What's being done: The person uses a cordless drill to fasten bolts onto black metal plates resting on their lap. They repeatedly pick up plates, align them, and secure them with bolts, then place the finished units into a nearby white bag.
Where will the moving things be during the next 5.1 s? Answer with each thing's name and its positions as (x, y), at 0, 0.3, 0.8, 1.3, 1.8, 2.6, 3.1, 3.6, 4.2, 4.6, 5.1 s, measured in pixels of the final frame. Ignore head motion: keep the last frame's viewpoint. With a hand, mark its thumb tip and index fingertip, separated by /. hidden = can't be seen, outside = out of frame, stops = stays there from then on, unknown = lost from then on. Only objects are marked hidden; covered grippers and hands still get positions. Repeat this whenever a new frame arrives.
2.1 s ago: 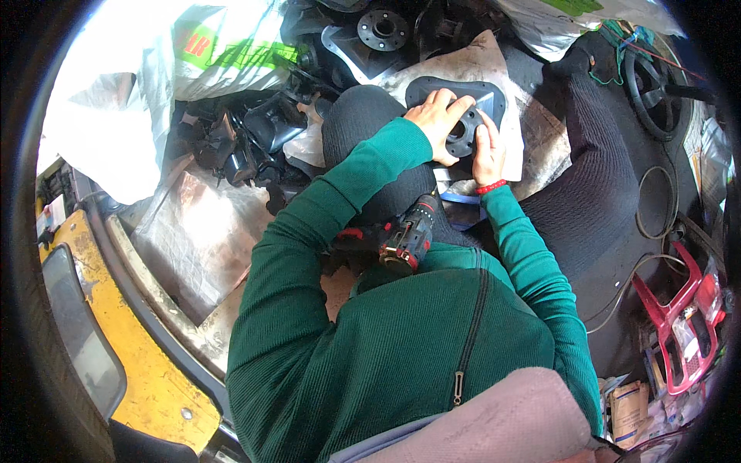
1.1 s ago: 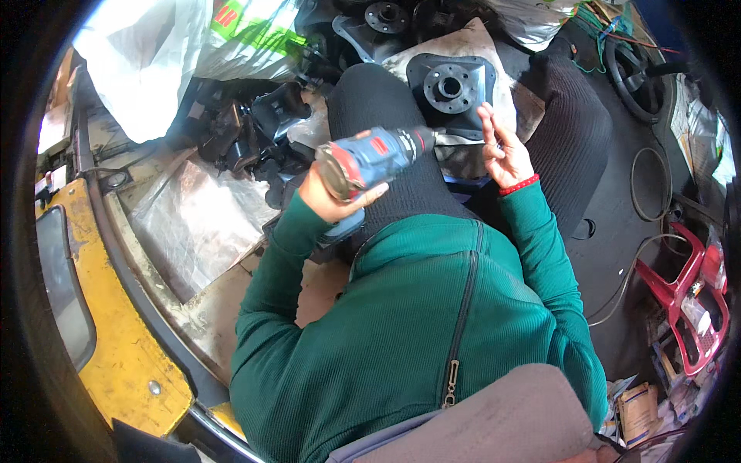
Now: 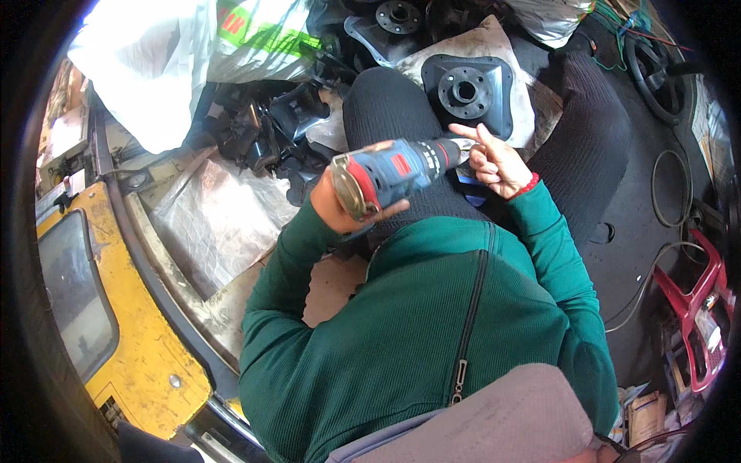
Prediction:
blue and red cordless drill: (390, 174) (380, 127) (400, 108) (405, 132) (408, 113) (431, 157) (419, 152) (424, 122) (438, 134) (433, 122) (433, 157)
left hand: (403, 210)/(389, 147) (396, 162)/(375, 124) (407, 143)/(394, 109) (387, 160)/(386, 126) (410, 145)/(403, 113) (438, 191)/(441, 137) (419, 180)/(423, 137) (423, 154)/(416, 121) (425, 158)/(431, 123) (432, 143)/(436, 109) (439, 194)/(440, 139)
right hand: (480, 128)/(460, 137) (489, 109)/(486, 115) (481, 108)/(482, 111) (481, 109)/(481, 115) (479, 108)/(479, 113) (507, 125)/(496, 100) (502, 122)/(485, 111) (471, 119)/(469, 121) (464, 127)/(466, 139) (462, 126)/(465, 137) (520, 118)/(488, 111)

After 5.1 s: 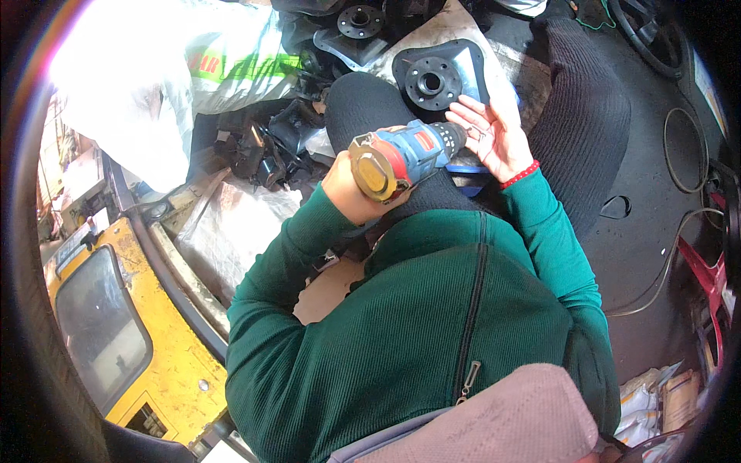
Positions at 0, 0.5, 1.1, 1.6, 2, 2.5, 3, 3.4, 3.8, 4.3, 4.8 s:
blue and red cordless drill: (399, 159) (380, 152) (388, 164) (378, 144) (369, 93) (387, 81) (397, 93) (400, 124) (408, 194) stops
black square plate with round flange: (438, 81) (438, 81) (438, 81) (438, 81) (442, 81) (442, 88) (441, 95) (439, 80) (452, 69) (306, 27) (289, 36)
left hand: (410, 194)/(402, 140) (391, 187)/(382, 142) (391, 184)/(392, 143) (393, 175)/(385, 120) (378, 124)/(371, 94) (386, 108)/(388, 72) (391, 121)/(397, 71) (398, 154)/(398, 99) (384, 201)/(375, 150) (289, 51)/(298, 49) (312, 42)/(319, 51)
right hand: (494, 100)/(462, 99) (464, 117)/(447, 111) (466, 105)/(448, 107) (465, 94)/(446, 90) (458, 103)/(458, 108) (443, 110)/(453, 132) (442, 116)/(446, 130) (444, 104)/(457, 121) (476, 75)/(481, 84) (438, 53)/(433, 59) unknown

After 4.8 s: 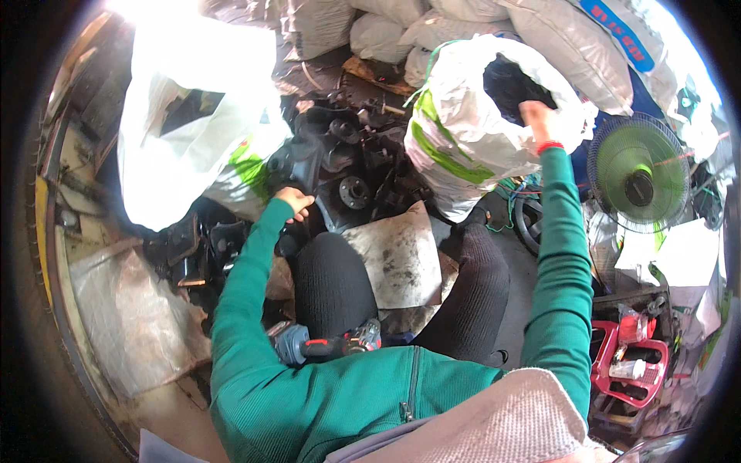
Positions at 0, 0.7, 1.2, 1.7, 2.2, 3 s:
black square plate with round flange: (293, 168) (300, 220) stops
black round flange with holes: hidden hidden (509, 102) (580, 204) (506, 229) (398, 251)
black square flared plate: hidden hidden hidden (179, 101) (407, 221) (397, 258)
left hand: (308, 186)/(304, 196) (224, 115)/(213, 111) (189, 120)/(181, 122) (174, 112)/(168, 106) (410, 250)/(436, 234) (386, 259)/(377, 241)
right hand: (513, 120)/(513, 113) (499, 119)/(505, 115) (516, 109)/(523, 105) (593, 223)/(594, 209) (525, 238)/(518, 239) (411, 250)/(417, 256)

